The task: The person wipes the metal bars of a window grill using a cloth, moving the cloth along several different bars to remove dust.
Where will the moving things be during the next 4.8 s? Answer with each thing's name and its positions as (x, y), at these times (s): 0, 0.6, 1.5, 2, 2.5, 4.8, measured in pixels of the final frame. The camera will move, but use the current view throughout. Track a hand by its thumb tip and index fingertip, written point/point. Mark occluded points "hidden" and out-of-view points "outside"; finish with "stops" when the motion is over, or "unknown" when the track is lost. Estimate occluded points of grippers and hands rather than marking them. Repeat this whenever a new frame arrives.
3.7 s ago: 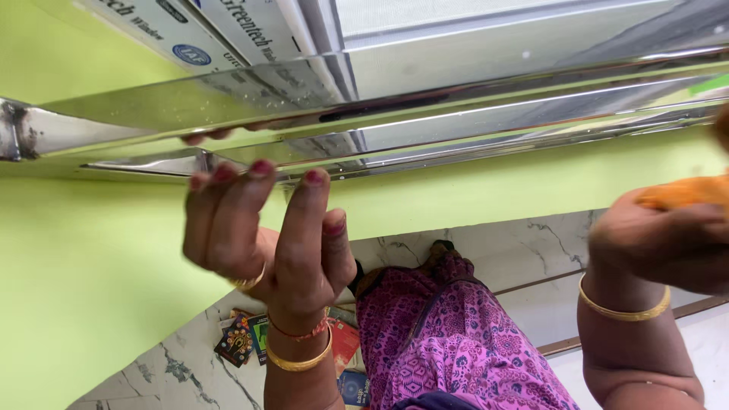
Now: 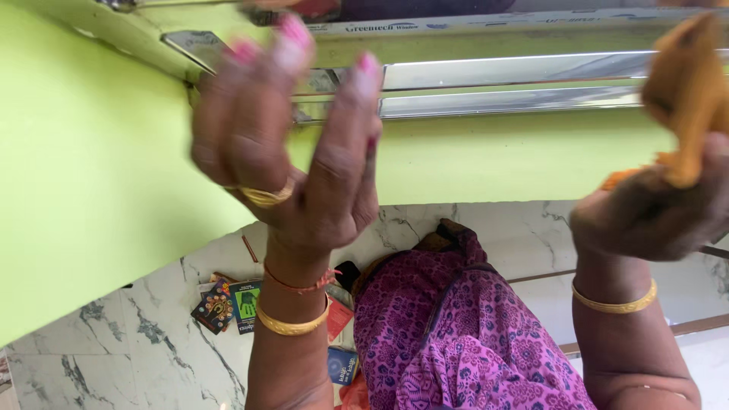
orange cloth: (683, 100) (457, 53) hidden hidden (573, 59) hidden
left hand: (383, 98)/(372, 59) (351, 78)/(341, 18) (477, 72)/(466, 26) (446, 68)/(445, 10) (436, 72)/(435, 6) (442, 81)/(444, 14)
right hand: (645, 157)/(677, 119) (457, 81)/(456, 27) (596, 88)/(601, 53) unknown

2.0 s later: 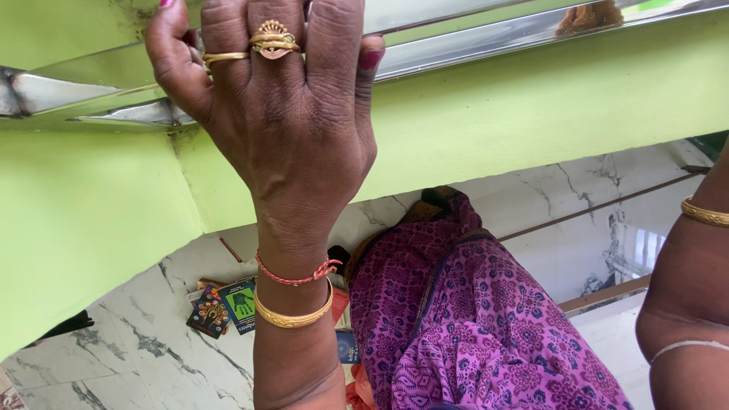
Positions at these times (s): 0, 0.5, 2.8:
left hand: (362, 45)/outside (348, 53)/outside (365, 61)/outside

